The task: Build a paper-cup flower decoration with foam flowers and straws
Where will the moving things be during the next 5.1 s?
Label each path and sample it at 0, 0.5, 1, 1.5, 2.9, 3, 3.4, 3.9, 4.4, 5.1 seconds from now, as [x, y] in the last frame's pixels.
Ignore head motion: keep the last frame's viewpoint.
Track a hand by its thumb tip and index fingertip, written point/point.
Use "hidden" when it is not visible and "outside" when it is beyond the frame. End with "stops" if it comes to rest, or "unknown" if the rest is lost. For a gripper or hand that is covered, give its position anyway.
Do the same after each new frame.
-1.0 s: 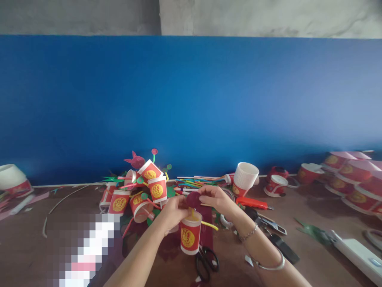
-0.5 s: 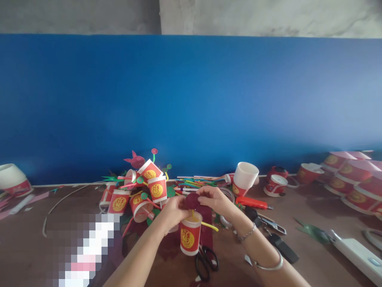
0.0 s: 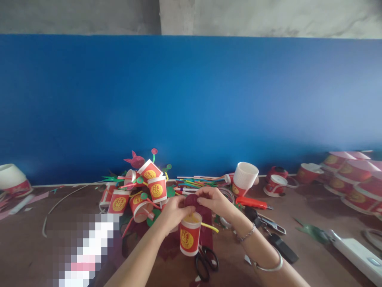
red paper cup with yellow straws: [190, 235] [193, 237] [196, 243] [198, 245] [198, 247] [198, 244] [199, 241] [199, 244] [197, 244] [192, 267]
maroon foam disc: [192, 201] [191, 200] [192, 202] [192, 203] [192, 203] [191, 201] [192, 203] [192, 204] [192, 203] [189, 223]
left hand: [198, 208]/[196, 203] [200, 207]/[197, 206] [202, 210]/[200, 208] [204, 211]/[203, 211] [201, 209]/[199, 210] [201, 206]/[200, 207] [202, 212]/[201, 206] [203, 212]/[202, 211] [201, 208]/[201, 209] [189, 231]/[191, 214]
right hand: [197, 200]/[195, 200] [194, 201]/[197, 204] [194, 201]/[199, 206] [193, 201]/[198, 207] [193, 200]/[199, 207] [193, 200]/[198, 205] [194, 201]/[200, 205] [194, 203]/[202, 207] [194, 203]/[202, 207] [227, 200]/[223, 203]

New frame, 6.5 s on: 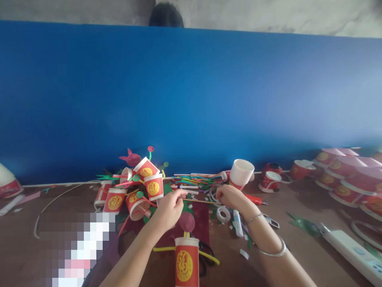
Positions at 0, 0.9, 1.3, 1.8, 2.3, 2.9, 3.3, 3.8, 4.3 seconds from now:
thin white tape ring: [215, 194] [194, 189] [191, 191] [191, 190] [213, 188] [219, 193] stops
small dark red foam piece: hidden hidden hidden hidden hidden hidden [199, 208] [191, 193] [188, 194]
left hand: [181, 199]/[189, 195] [190, 201]/[197, 190] [190, 197]/[192, 196] [187, 196]/[190, 198] [183, 190]/[183, 194] [185, 196]/[183, 192] [185, 193]/[183, 196] [188, 193]/[185, 196] [189, 194]/[187, 195]
right hand: [224, 197]/[218, 200] [197, 195]/[197, 197] [195, 196]/[195, 206] [193, 197]/[200, 210] [209, 195]/[208, 200] [202, 208]/[200, 208] [202, 207]/[199, 206] [192, 192]/[190, 198] [189, 191]/[191, 196]

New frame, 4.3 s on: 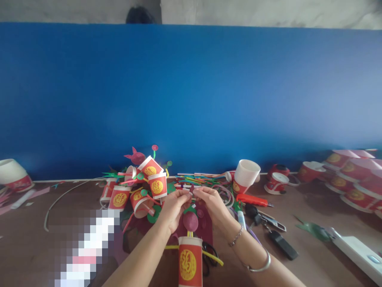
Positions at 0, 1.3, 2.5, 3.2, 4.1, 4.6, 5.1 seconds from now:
left hand: [193, 194]/[191, 195] [197, 196]/[194, 202] [190, 196]/[191, 202] [187, 196]/[187, 202] [194, 204]/[200, 200] [186, 194]/[188, 195] [186, 191]/[187, 194]
right hand: [193, 190]/[195, 195] [195, 194]/[198, 200] [194, 196]/[193, 201] [197, 196]/[198, 201] [199, 203]/[200, 211] [238, 201]/[238, 203] [235, 205]/[235, 205]

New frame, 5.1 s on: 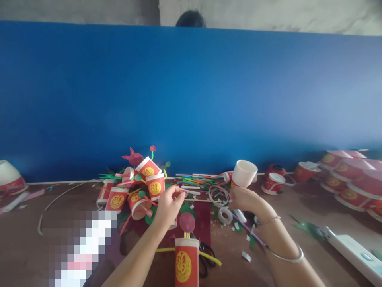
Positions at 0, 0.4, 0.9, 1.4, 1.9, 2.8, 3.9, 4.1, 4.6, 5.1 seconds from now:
white and blue glue tube: [240, 215] [196, 200] [196, 199] [234, 209] [242, 217] stops
small dark red foam piece: [185, 193] [187, 196] [188, 197] [185, 194] [189, 198] [186, 206] [185, 208] [186, 209] hidden hidden
left hand: [184, 192]/[185, 195] [186, 194]/[188, 195] [187, 197]/[190, 198] [182, 195]/[186, 198] [185, 203]/[190, 203] [187, 219]/[188, 197] [185, 219]/[186, 197] [187, 219]/[188, 198] [184, 215]/[186, 200] [180, 211]/[183, 197]
right hand: [232, 205]/[233, 205] [193, 201]/[194, 206] [192, 200]/[196, 209] [232, 202]/[229, 202] [192, 204]/[187, 199] [189, 206]/[187, 207] [188, 214]/[186, 209] [190, 214]/[184, 205] [199, 208]/[195, 207] [205, 221]/[201, 217]

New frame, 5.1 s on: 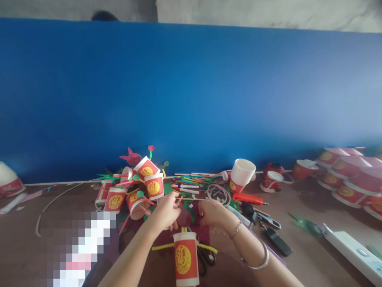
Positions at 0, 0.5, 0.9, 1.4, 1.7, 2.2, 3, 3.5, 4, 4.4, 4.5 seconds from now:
thin white tape ring: [218, 194] [218, 194] [218, 194] [218, 194] [218, 194] [210, 191] [193, 191] [190, 192] [191, 193] [208, 187] [211, 190]
left hand: [179, 210]/[181, 196] [195, 212]/[200, 208] [190, 201]/[192, 200] [185, 199]/[189, 199] [184, 195]/[187, 193] [186, 196]/[190, 195] [190, 199]/[194, 194] [190, 197]/[189, 199] [188, 196]/[189, 200] [184, 186]/[184, 192] [183, 184]/[184, 191]
right hand: [203, 220]/[200, 216] [202, 205]/[201, 209] [230, 211]/[228, 209] [235, 211]/[231, 207] [236, 208]/[230, 204] [212, 196]/[209, 196] [195, 196]/[195, 200] [194, 196]/[195, 203] [190, 196]/[193, 203] [206, 190]/[203, 194] [207, 193]/[205, 195]

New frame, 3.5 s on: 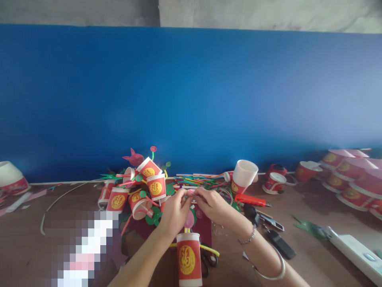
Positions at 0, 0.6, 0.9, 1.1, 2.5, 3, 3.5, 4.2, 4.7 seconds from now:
thin white tape ring: [193, 193] [193, 194] [210, 188] [214, 191] [222, 195] stops
left hand: [192, 197]/[192, 200] [191, 197]/[191, 201] [186, 187]/[186, 193] [185, 185]/[186, 192] [182, 186]/[190, 184] [187, 190]/[187, 191] [188, 191]/[187, 196] [189, 192]/[189, 197] [190, 195]/[190, 199]
right hand: [197, 197]/[197, 204] [192, 196]/[196, 204] [208, 192]/[205, 195] [209, 194]/[207, 196] [187, 199]/[192, 197] [191, 194]/[196, 194] [190, 197]/[192, 201] [190, 196]/[192, 201] [189, 199]/[194, 203]

